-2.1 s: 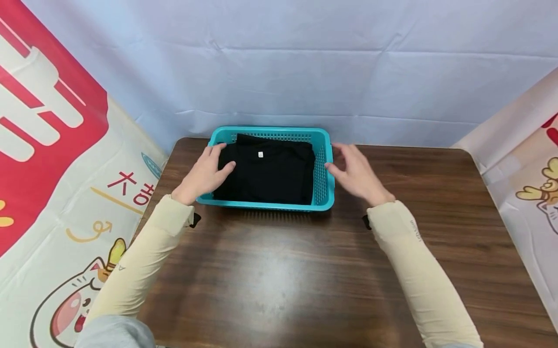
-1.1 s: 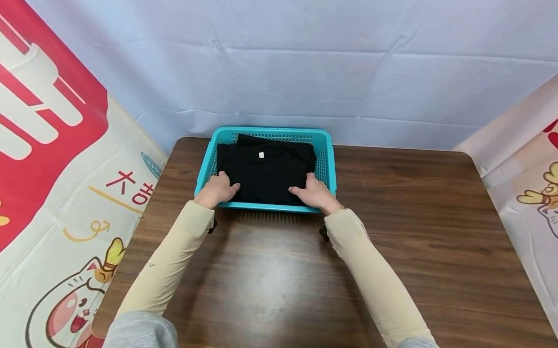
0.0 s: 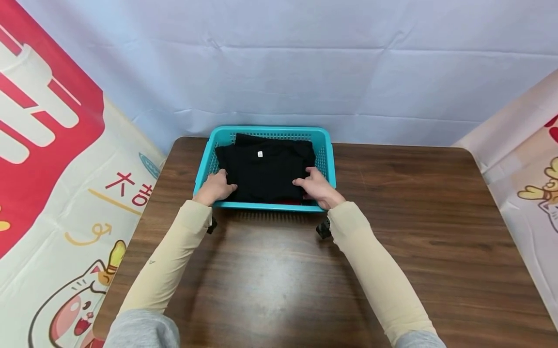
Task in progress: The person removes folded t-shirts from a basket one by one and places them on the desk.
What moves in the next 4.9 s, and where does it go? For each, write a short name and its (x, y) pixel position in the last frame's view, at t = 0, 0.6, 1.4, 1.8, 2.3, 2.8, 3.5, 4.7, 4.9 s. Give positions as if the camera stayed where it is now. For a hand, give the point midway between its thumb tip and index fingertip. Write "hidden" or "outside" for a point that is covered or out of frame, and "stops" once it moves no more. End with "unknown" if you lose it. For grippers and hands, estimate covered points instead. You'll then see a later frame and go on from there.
left hand: (237, 178) (237, 181) (236, 169) (232, 159) (233, 159) (245, 170) stops

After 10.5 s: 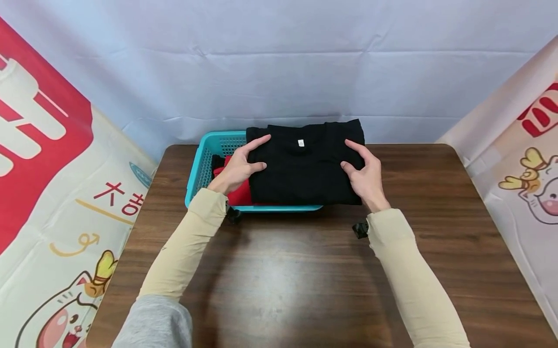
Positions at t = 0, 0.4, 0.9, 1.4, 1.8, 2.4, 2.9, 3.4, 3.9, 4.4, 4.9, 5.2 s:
black folded t-shirt: (304, 165) (316, 161) (332, 162) (343, 162) (354, 163) (368, 164) (379, 168) (382, 176) (379, 183) (378, 185) stops
left hand: (276, 151) (286, 150) (300, 149) (311, 152) (321, 154) (335, 156) (347, 161) (351, 169) (355, 173) (359, 176) (364, 181) (365, 182)
right hand: (350, 151) (362, 149) (379, 150) (392, 152) (402, 152) (417, 154) (427, 161) (427, 167) (423, 171) stops

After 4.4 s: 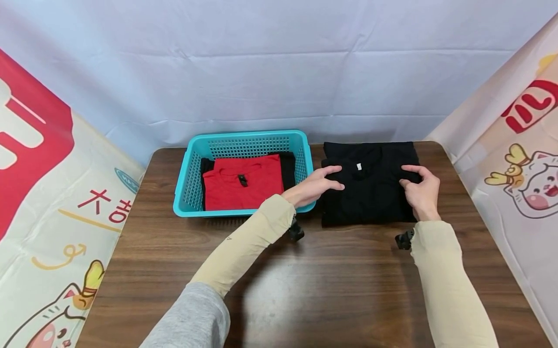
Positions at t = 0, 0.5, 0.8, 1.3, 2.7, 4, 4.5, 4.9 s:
black folded t-shirt: (368, 185) (369, 187) (369, 189) (370, 192) (371, 196) stops
left hand: (349, 177) (354, 181) (354, 182) (353, 178) (351, 178) (320, 179) (267, 176) (235, 179)
right hand: (409, 173) (410, 173) (411, 173) (414, 175) (417, 176) (374, 166) (328, 163) (293, 174)

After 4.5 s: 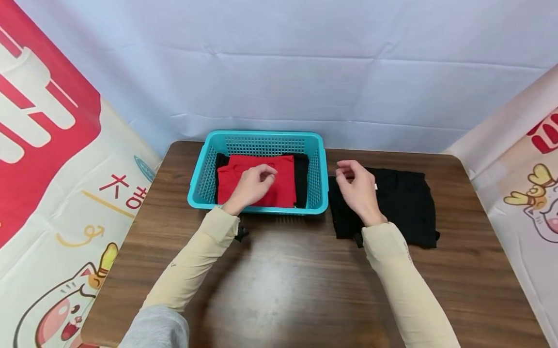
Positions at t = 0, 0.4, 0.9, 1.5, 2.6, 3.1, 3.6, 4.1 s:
left hand: (281, 175) (249, 176) (241, 172) (234, 168) (231, 170) (242, 171) (246, 174) (238, 167)
right hand: (343, 168) (307, 175) (295, 175) (297, 176) (292, 179) (290, 182) (289, 184) (294, 178)

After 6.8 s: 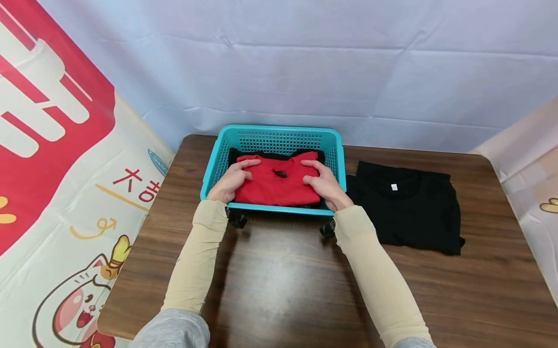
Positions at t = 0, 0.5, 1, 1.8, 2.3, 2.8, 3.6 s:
red folded t-shirt: (278, 181) (279, 178) (278, 176) (280, 173) (282, 180) (279, 189) (272, 214)
left hand: (265, 167) (265, 164) (264, 163) (258, 151) (259, 159) (256, 165) (249, 188)
right hand: (309, 169) (310, 168) (312, 165) (315, 159) (318, 161) (316, 173) (309, 196)

